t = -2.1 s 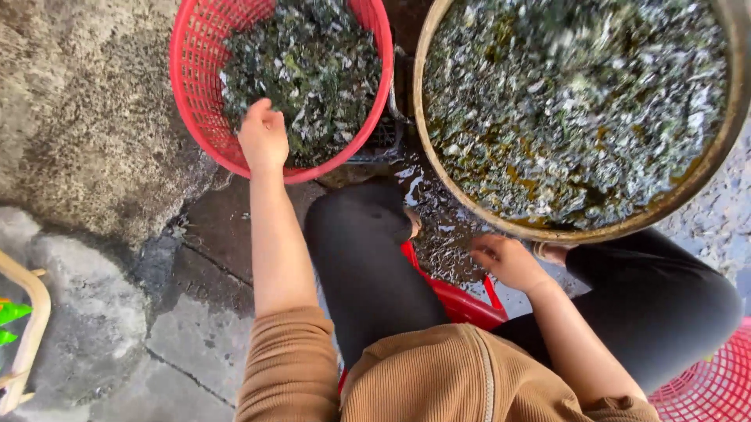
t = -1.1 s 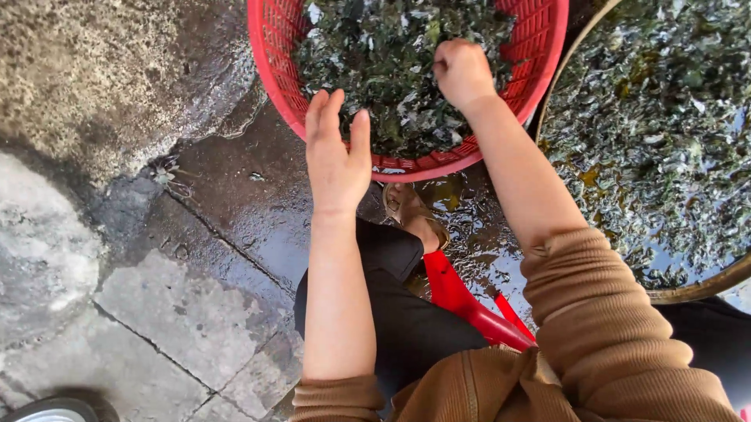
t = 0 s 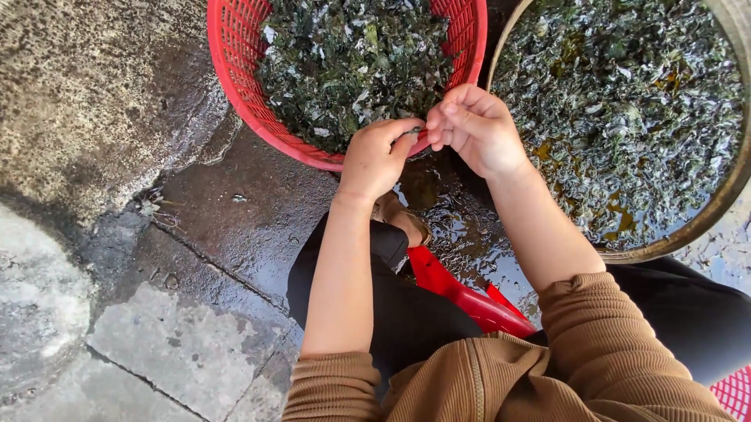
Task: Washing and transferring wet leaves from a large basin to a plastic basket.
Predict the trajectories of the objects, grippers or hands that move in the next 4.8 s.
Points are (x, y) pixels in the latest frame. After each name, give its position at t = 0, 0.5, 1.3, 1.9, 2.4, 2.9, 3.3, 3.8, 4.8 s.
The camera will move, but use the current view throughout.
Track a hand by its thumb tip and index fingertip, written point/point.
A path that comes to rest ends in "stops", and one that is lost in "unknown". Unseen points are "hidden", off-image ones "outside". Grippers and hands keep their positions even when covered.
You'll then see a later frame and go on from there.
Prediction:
small thin leaf stem: hidden hidden hidden hidden hidden (320, 102) (378, 115) hidden hidden
left hand: (411, 131)/(420, 118) (321, 121)/(309, 82) (285, 116)/(275, 94) (286, 110)/(277, 87) (272, 112)/(263, 91) (310, 126)/(304, 97) (370, 126)/(371, 121) (320, 98)/(307, 82) (289, 107)/(285, 87)
right hand: (448, 107)/(444, 109) (476, 237)/(469, 233) (316, 93)/(318, 86) (326, 81)/(322, 48) (320, 132)/(313, 127) (334, 113)/(330, 114) (390, 108)/(384, 109) (483, 256)/(484, 256) (334, 71)/(332, 75)

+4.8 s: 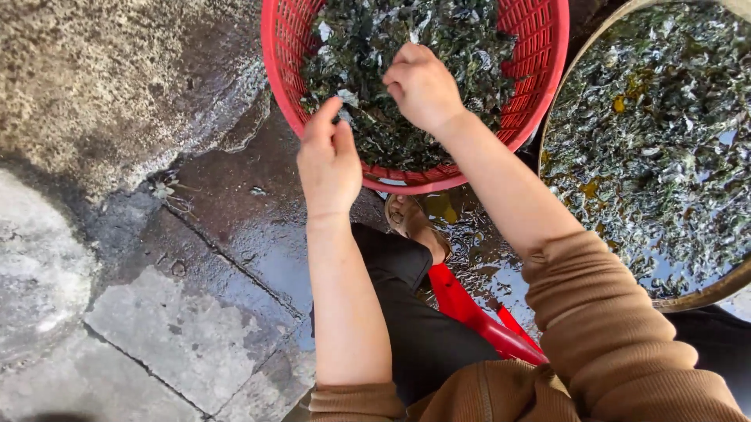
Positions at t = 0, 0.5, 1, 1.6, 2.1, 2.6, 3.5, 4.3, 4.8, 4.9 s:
left hand: (341, 124)/(338, 101) (425, 139)/(423, 133) (416, 122)/(388, 97) (349, 115)/(329, 99) (354, 112)/(340, 97) (355, 111)/(341, 95) (360, 112)/(354, 96) (388, 89)/(382, 62) (448, 110)/(453, 107) (437, 114)/(443, 116)
right hand: (387, 85)/(384, 88) (446, 125)/(441, 133) (501, 275)/(493, 273) (410, 75)/(399, 59) (389, 105)/(389, 68) unknown

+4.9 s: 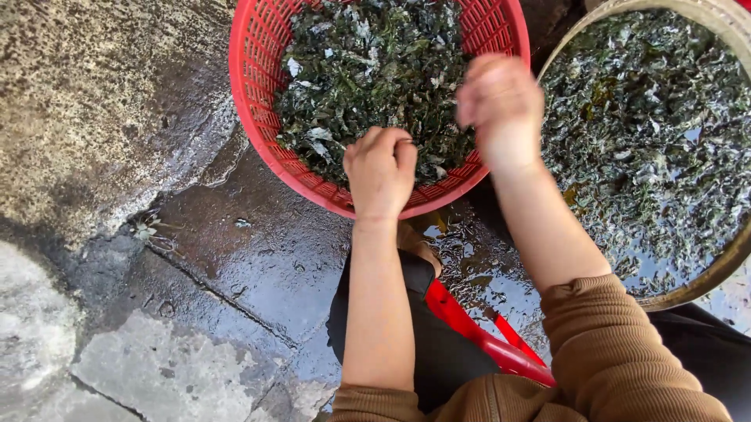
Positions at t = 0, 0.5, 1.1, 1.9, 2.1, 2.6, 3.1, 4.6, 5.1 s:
small thin leaf stem: hidden hidden (405, 104) (436, 132) (450, 132) hidden hidden hidden hidden
left hand: (403, 139)/(411, 139) (349, 151)/(329, 129) (370, 139)/(361, 120) (428, 140)/(430, 140) (432, 142)/(434, 142) (363, 152)/(357, 128) (308, 142)/(303, 125) (333, 134)/(328, 119) (324, 135)/(318, 119)
right hand: (484, 77)/(473, 88) (450, 237)/(450, 238) (409, 86)/(406, 92) (451, 118)/(445, 126) (476, 117)/(470, 122) (505, 243)/(498, 247) (442, 134)/(411, 115) (367, 82)/(346, 41) (411, 35)/(417, 30)

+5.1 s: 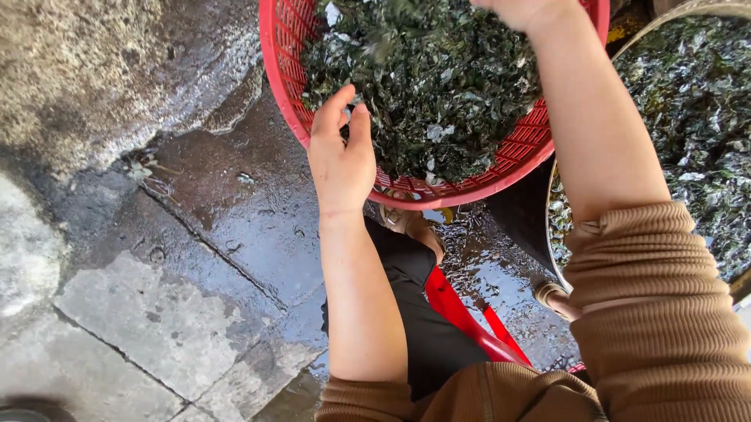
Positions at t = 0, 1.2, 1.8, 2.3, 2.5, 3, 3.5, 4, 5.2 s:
left hand: (357, 109)/(352, 89) (363, 103)/(358, 79) (470, 109)/(474, 101) (408, 112)/(400, 87) (375, 118)/(349, 88) (368, 110)/(358, 87) (351, 114)/(341, 89) (340, 105)/(326, 86) (418, 78)/(406, 43)
right hand: (470, 5)/outside outside (511, 89)/(505, 101) (521, 228)/(513, 233) (501, 204)/(493, 204) outside (362, 50)/(352, 29) (611, 127)/(604, 110) (428, 41)/(418, 37)

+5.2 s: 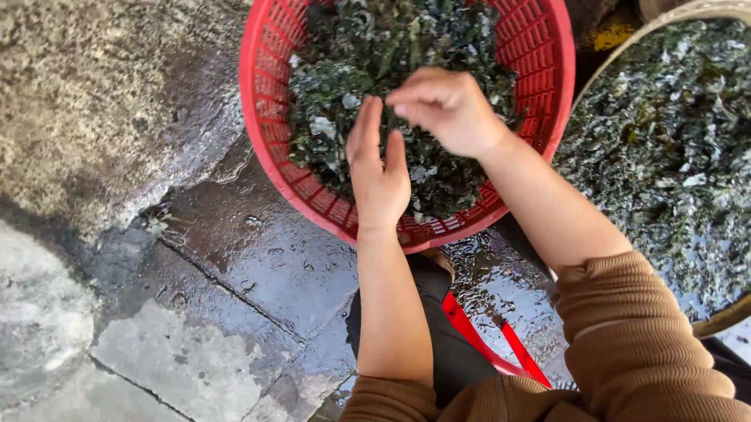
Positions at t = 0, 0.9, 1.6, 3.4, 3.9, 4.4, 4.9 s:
handful of wet green leaves: hidden hidden hidden (554, 237) (559, 245) (578, 254) (570, 238)
left hand: (392, 133)/(377, 101) (552, 208)/(552, 191) (525, 216)/(493, 208) (559, 241)/(535, 229) (548, 243)/(534, 224) (579, 251)/(549, 233) (545, 235)/(521, 228)
right hand: (396, 100)/(386, 97) (582, 267)/(594, 256) (616, 252)/(596, 257) (558, 255)/(555, 253) (580, 261)/(580, 253) (593, 270)/(587, 264) (602, 269)/(594, 261)

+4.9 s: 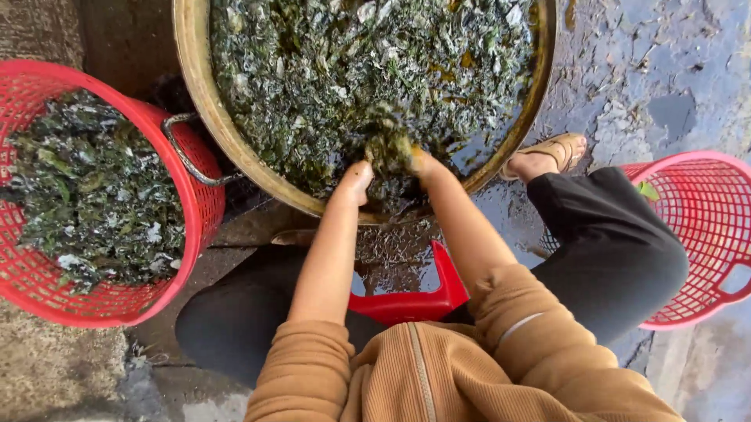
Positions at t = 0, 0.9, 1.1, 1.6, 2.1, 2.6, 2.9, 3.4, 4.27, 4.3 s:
handful of wet green leaves: (390, 152) (388, 178) (388, 162) (377, 171) (183, 170) hidden hidden hidden hidden hidden
left hand: (372, 165)/(365, 170) (372, 199)/(354, 175) (377, 186)/(368, 183) (376, 184)/(363, 160) (199, 194)/(161, 174) (136, 193)/(125, 202) (307, 187)/(292, 172) (336, 155)/(328, 170) (336, 154)/(320, 150) (337, 156)/(325, 151)
right hand: (420, 162)/(418, 157) (407, 188)/(413, 180) (395, 180)/(401, 178) (398, 180)/(398, 190) (417, 171)/(442, 183) (398, 186)/(400, 161) (411, 187)/(409, 164) (435, 150)/(455, 155) (424, 155)/(429, 143) (427, 147)/(433, 121)

